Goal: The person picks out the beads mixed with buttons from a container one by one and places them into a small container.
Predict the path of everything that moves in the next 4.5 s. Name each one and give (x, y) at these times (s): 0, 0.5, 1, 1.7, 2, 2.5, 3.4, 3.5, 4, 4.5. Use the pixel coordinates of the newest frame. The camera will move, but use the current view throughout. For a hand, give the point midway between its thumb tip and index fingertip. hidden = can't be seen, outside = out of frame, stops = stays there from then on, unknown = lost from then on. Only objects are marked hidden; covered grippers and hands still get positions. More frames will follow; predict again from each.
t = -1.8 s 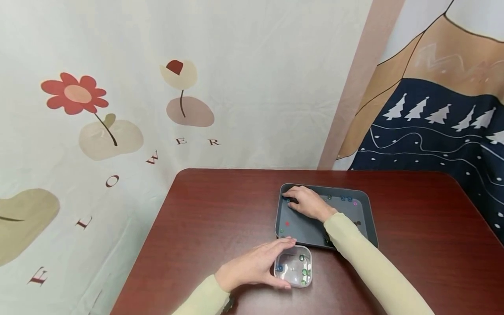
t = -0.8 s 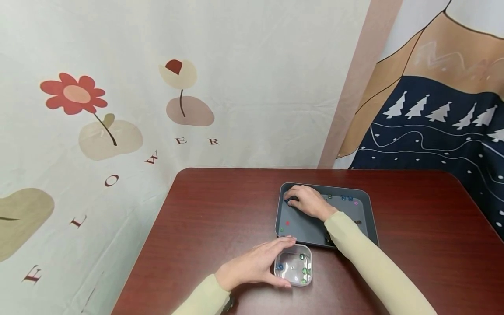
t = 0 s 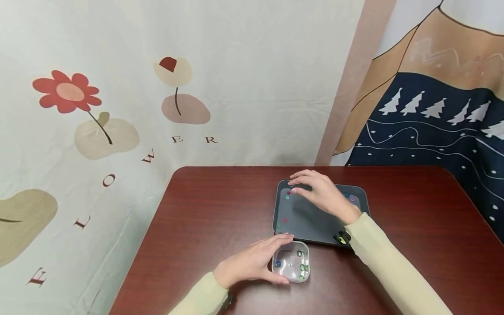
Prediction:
blue glass bead: (290, 190) (298, 198) (301, 219) (300, 255) (297, 264) (296, 269) (289, 276) stops
right hand: (284, 189) (291, 201) (295, 223) (292, 257) (289, 266) (289, 267) (316, 226) (319, 222) (325, 207) (322, 200)

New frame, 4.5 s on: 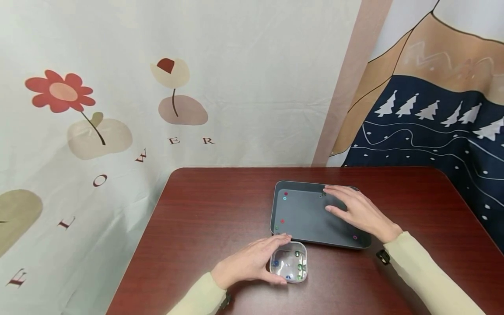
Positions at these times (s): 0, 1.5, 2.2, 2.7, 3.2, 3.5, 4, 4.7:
green glass bead: (324, 194) (322, 195) (322, 198) (323, 203) (324, 207) (324, 205) (324, 212) (306, 251)
right hand: (320, 201) (317, 201) (318, 202) (317, 206) (318, 208) (318, 206) (318, 215) (299, 253)

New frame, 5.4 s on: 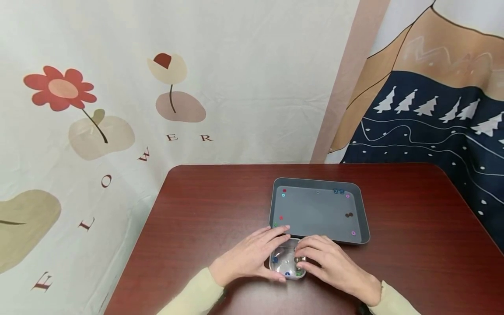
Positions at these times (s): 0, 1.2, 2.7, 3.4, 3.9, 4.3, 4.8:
green glass bead: (297, 260) (276, 258) stops
right hand: (288, 265) (297, 252) (340, 206) (342, 205) (344, 201) (340, 197) (336, 193)

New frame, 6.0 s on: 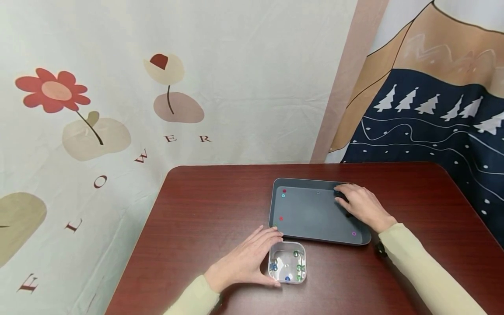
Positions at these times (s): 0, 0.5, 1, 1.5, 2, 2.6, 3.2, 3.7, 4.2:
blue glass bead: (336, 192) (335, 194) (334, 196) (335, 197) (340, 196) (338, 202) (334, 213) (320, 230) (303, 242)
right hand: (330, 195) (330, 195) (329, 197) (330, 196) (333, 198) (331, 206) (326, 216) (312, 232) (294, 246)

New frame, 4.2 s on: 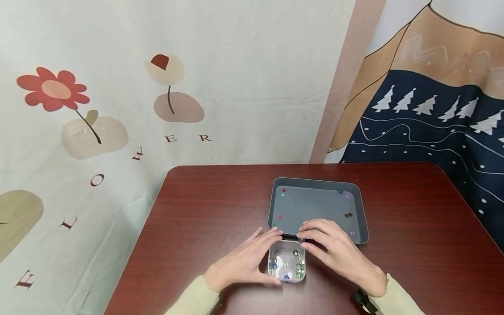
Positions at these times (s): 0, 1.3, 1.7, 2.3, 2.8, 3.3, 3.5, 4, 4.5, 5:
blue glass bead: (302, 240) (276, 255) stops
right hand: (293, 244) (290, 250) (314, 217) (334, 200) (336, 196) (335, 194) (335, 195) (335, 196) (336, 197) (335, 191)

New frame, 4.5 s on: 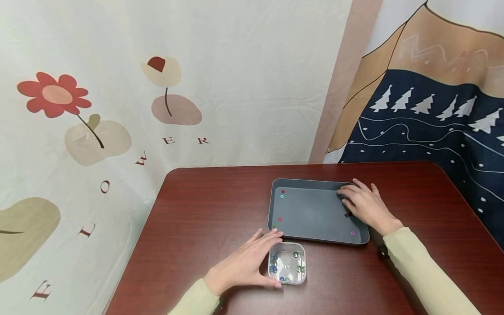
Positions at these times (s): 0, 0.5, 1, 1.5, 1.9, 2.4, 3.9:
blue glass bead: (340, 195) (340, 192) (341, 193) (340, 196) (340, 198) (342, 196) (314, 231)
right hand: (335, 197) (334, 191) (337, 193) (335, 197) (335, 199) (337, 198) (308, 235)

